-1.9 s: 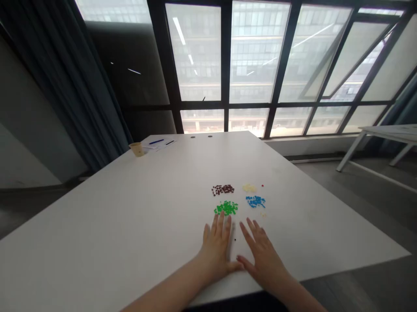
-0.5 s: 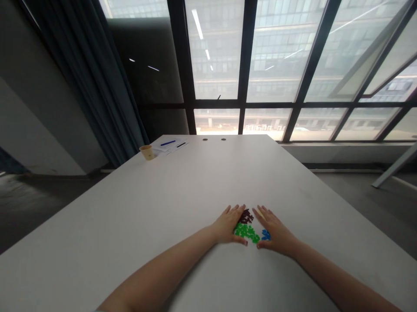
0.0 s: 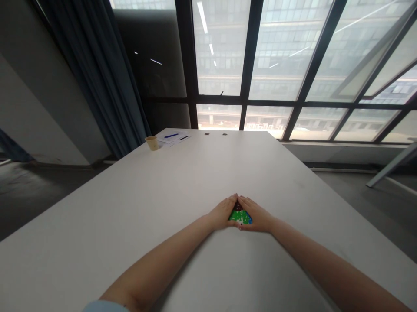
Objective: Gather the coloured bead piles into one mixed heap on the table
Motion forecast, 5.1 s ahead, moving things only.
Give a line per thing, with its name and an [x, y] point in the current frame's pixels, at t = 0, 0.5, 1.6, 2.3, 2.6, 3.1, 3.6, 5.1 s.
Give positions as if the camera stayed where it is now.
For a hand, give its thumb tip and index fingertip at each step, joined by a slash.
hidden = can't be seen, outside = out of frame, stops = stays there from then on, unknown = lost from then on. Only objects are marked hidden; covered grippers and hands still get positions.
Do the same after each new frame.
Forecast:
green beads: [240, 217] [218, 221] [198, 231] [191, 223] [194, 220] [189, 217] [197, 224] [193, 228]
blue beads: [250, 219] [227, 221] [209, 226] [209, 220] [209, 220] [200, 217] hidden [208, 232]
dark brown beads: [238, 207] [216, 210] [198, 219] [195, 212] [197, 207] [195, 208] [201, 213] [197, 217]
pale yellow beads: hidden hidden [206, 216] [204, 207] [204, 207] [199, 203] hidden [208, 221]
left hand: [241, 228]/[239, 197] [219, 230]/[219, 199] [203, 243]/[204, 208] [190, 207]/[188, 197] [198, 191]/[196, 184] [202, 191]/[205, 186] [202, 204]/[205, 207] [193, 207]/[196, 199]
right hand: [241, 228]/[237, 198] [218, 230]/[215, 201] [211, 249]/[211, 210] [225, 195]/[228, 187] [217, 209]/[227, 194] [190, 224]/[200, 198] [198, 218]/[197, 208] [209, 210]/[206, 206]

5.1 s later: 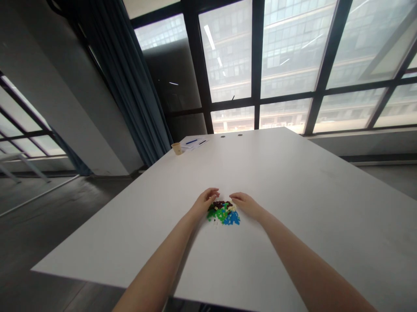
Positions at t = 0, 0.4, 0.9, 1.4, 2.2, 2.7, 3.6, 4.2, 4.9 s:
blue beads: [232, 218] [231, 216] [229, 210] [233, 220] [225, 213] [225, 215] [229, 210] [228, 214] [228, 213]
left hand: [216, 196]/[219, 190] [224, 228]/[222, 195] [226, 219]/[228, 201] [222, 201]/[225, 201] [224, 210]/[227, 201] [224, 201]/[224, 204] [229, 220]/[230, 200] [223, 201]/[227, 199] [227, 219]/[224, 191]
right hand: [232, 199]/[228, 196] [224, 230]/[225, 199] [226, 211]/[222, 205] [230, 199]/[225, 198] [221, 216]/[219, 202] [226, 202]/[220, 203] [227, 212]/[222, 203] [228, 204]/[221, 205] [225, 221]/[227, 195]

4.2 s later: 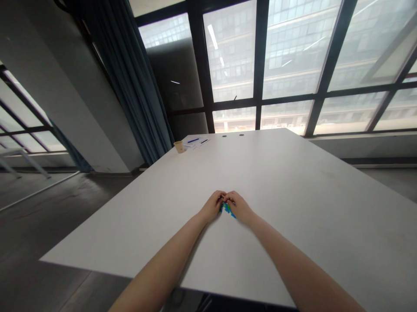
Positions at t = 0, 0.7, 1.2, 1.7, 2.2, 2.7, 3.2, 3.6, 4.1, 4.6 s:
pale yellow beads: hidden [232, 205] [233, 206] [234, 208] [235, 209] [235, 210] [235, 212] [236, 213] [231, 207] [232, 208]
left hand: [225, 198]/[228, 197] [228, 216]/[226, 189] [229, 210]/[231, 196] [225, 201]/[231, 197] [223, 220]/[222, 192] [228, 208]/[232, 199] [220, 192]/[227, 192] [235, 225]/[227, 191] [233, 208]/[227, 188] [222, 225]/[222, 191]
right hand: [229, 201]/[223, 202] [227, 218]/[228, 193] [227, 210]/[224, 199] [231, 200]/[224, 201] [238, 220]/[237, 194] [231, 205]/[225, 200] [235, 191]/[230, 191] [253, 179]/[251, 177] [231, 203]/[227, 197] [232, 225]/[235, 197]

